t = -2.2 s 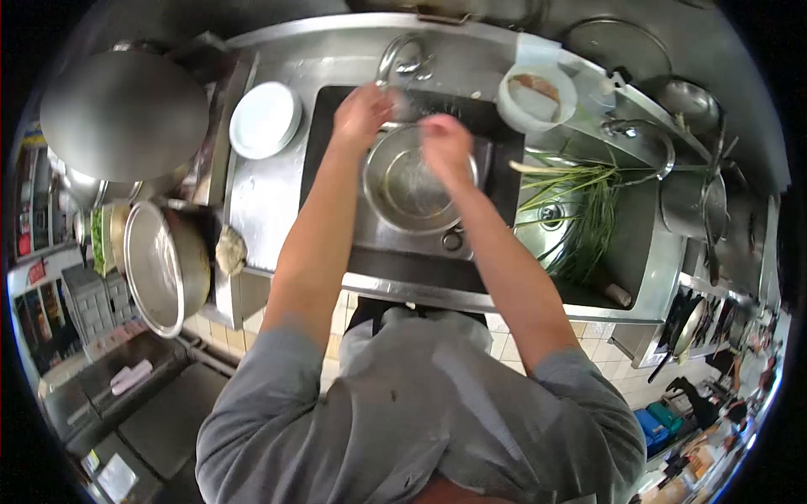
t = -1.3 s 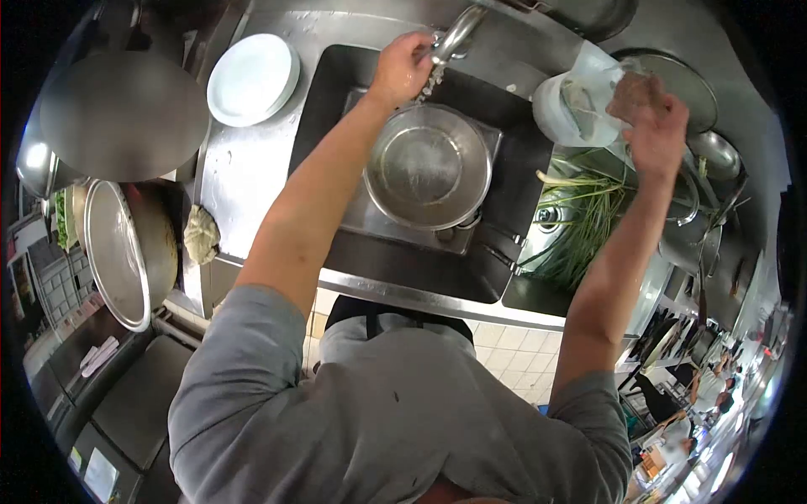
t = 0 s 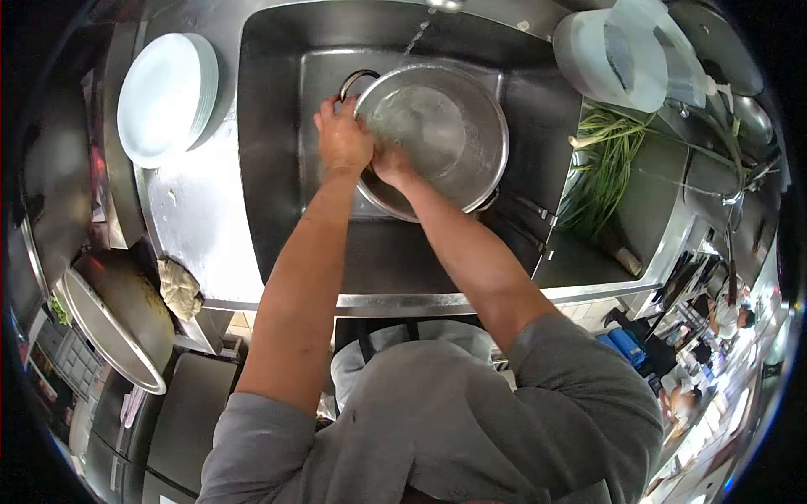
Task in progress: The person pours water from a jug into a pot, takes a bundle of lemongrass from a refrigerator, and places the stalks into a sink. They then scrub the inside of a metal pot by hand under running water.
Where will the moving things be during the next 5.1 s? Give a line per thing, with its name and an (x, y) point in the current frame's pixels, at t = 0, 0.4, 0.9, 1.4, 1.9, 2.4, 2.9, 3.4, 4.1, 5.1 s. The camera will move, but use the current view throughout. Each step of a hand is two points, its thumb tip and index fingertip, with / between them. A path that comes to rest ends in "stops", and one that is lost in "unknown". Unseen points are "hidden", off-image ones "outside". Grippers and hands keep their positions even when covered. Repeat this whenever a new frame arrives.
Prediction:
two-handled steel pot: (431, 142) (437, 136) (436, 131) (428, 141) (412, 139) (408, 176) (409, 183) stops
brown scouring pad: (385, 155) (379, 170) (379, 177) (379, 186) (379, 195) (407, 194) (441, 161) (419, 197) (437, 159) (422, 167)
left hand: (359, 117)/(354, 96) (361, 118)/(357, 96) (362, 115)/(356, 92) (357, 128)/(347, 110) (344, 143)/(327, 127) (344, 144)/(336, 127) (346, 151)/(339, 135) stops
right hand: (375, 162)/(382, 153) (384, 170)/(386, 173) (417, 214)/(424, 196) (366, 192)/(369, 184) (383, 206)/(389, 203) (385, 174)/(388, 166) (417, 192)/(422, 184) (403, 191)/(405, 190) (421, 181)/(425, 166) (407, 177)/(408, 158)

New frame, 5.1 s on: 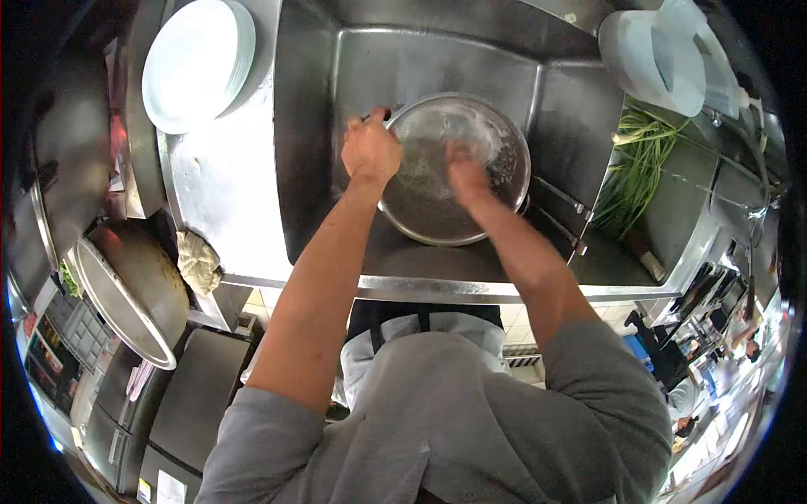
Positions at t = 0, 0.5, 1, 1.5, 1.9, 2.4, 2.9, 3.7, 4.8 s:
two-handled steel pot: (453, 169) (453, 168) (453, 167) (455, 167) (454, 164) (474, 167) (463, 157) (442, 146) (452, 145)
brown scouring pad: (458, 152) (429, 140) (457, 127) (478, 142) (417, 185) (421, 179) (413, 192) (484, 200) (506, 153)
left hand: (389, 130)/(384, 111) (389, 129)/(382, 111) (387, 128)/(383, 110) (389, 129)/(384, 110) (388, 130)/(380, 112) (405, 129)/(399, 110) (388, 127)/(378, 108) (373, 111)/(358, 93) (379, 116)/(376, 99)
right hand: (442, 162)/(443, 143) (430, 147)/(428, 129) (439, 143)/(441, 133) (455, 161)/(458, 145) (417, 170)/(418, 160) (409, 172)/(412, 169) (414, 206)/(409, 197) (456, 202)/(449, 186) (474, 189)/(476, 174)

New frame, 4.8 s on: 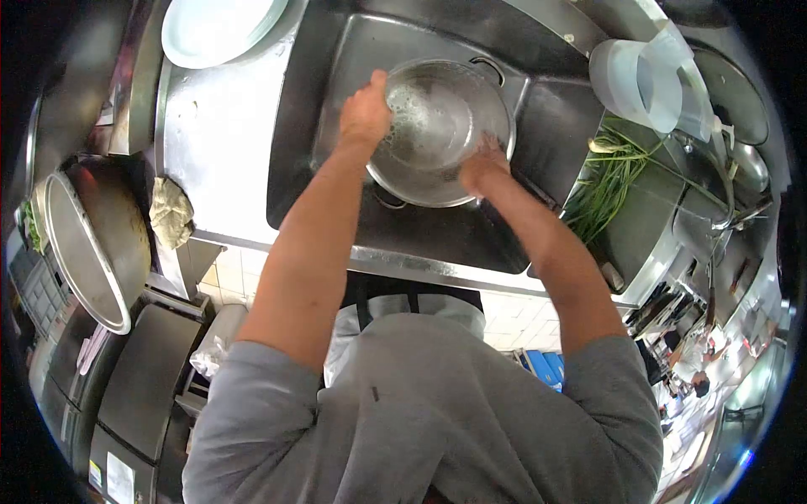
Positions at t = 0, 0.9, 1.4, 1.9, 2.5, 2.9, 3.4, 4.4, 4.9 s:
two-handled steel pot: (440, 132) (445, 142) (442, 142) (436, 137) (431, 136) (442, 158) (452, 162) stops
brown scouring pad: (487, 150) (388, 178) (465, 190) (457, 185) (468, 180) (478, 201) (468, 204) (454, 117) (401, 163)
left hand: (378, 95)/(378, 79) (387, 103)/(389, 88) (386, 99)/(388, 81) (386, 84)/(384, 69) (363, 106)/(354, 86) (387, 114)/(390, 94) (401, 115)/(406, 94) stops
right hand: (452, 179)/(455, 166) (386, 175)/(381, 166) (427, 204)/(423, 185) (445, 198)/(446, 189) (464, 209)/(457, 187) (445, 213)/(442, 196) (446, 221)/(445, 212) (441, 101)/(437, 100) (415, 134)/(416, 133)

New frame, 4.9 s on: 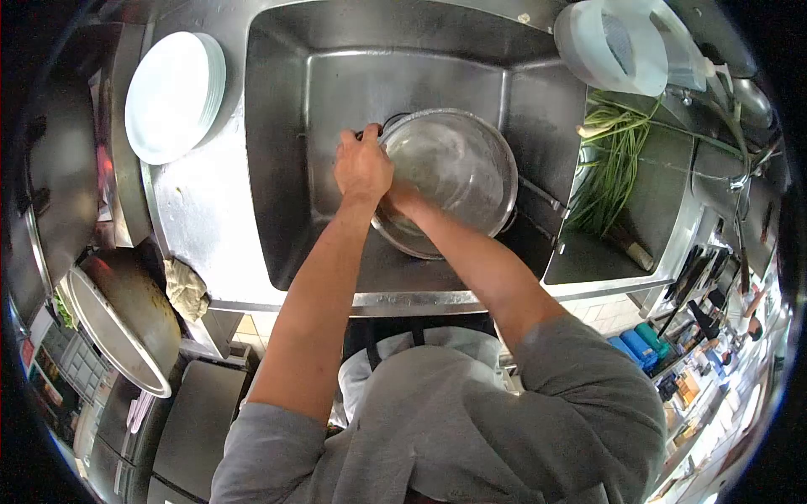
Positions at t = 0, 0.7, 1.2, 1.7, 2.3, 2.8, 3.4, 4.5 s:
two-handled steel pot: (443, 183) (427, 153) (430, 152) (419, 146) (425, 157) (425, 165) (418, 144) (419, 149)
brown scouring pad: (397, 193) (452, 83) (407, 79) (393, 216) (414, 80) (478, 191) (376, 75) (411, 108)
left hand: (377, 147)/(374, 128) (337, 155)/(348, 163) (338, 167)/(351, 172) (304, 103)/(318, 107) (320, 149)/(351, 165) (291, 151)/(347, 153) (291, 156)/(340, 153) (348, 144)/(336, 140)
right hand: (404, 161)/(406, 158) (464, 74)/(452, 75) (395, 73)/(399, 71) (383, 220)/(390, 206) (425, 61)/(414, 65) (473, 222)/(468, 206) (383, 52)/(378, 63) (404, 122)/(406, 119)

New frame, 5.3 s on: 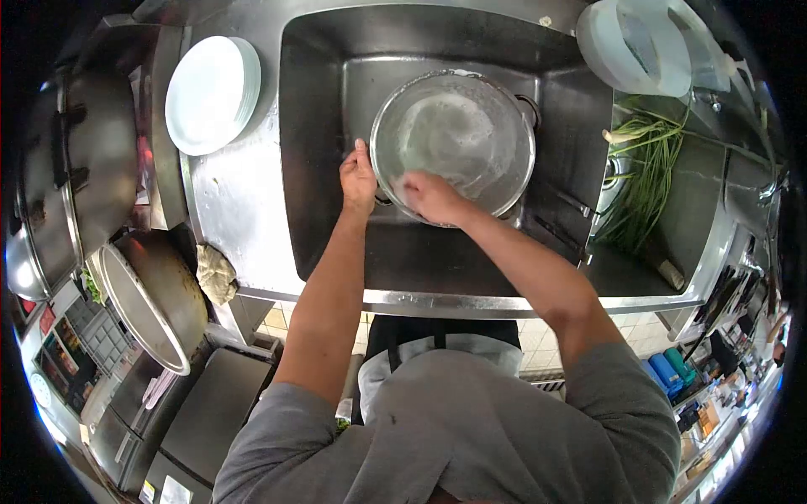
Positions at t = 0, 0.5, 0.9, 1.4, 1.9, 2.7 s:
two-handled steel pot: (451, 147) (454, 144) (454, 139) (453, 138) (432, 172) (443, 167)
brown scouring pad: (409, 188) (378, 121) (369, 134) (448, 60) (414, 241) (441, 111)
left hand: (360, 138)/(376, 150) (363, 143)/(381, 152) (368, 142)/(381, 148) (375, 152)/(384, 150) (316, 135)/(348, 125) (366, 158)/(352, 127)
right hand: (403, 187)/(405, 184) (372, 127)/(375, 126) (363, 140)/(372, 140) (425, 52)/(426, 60) (411, 244)/(420, 235) (448, 110)/(456, 113)

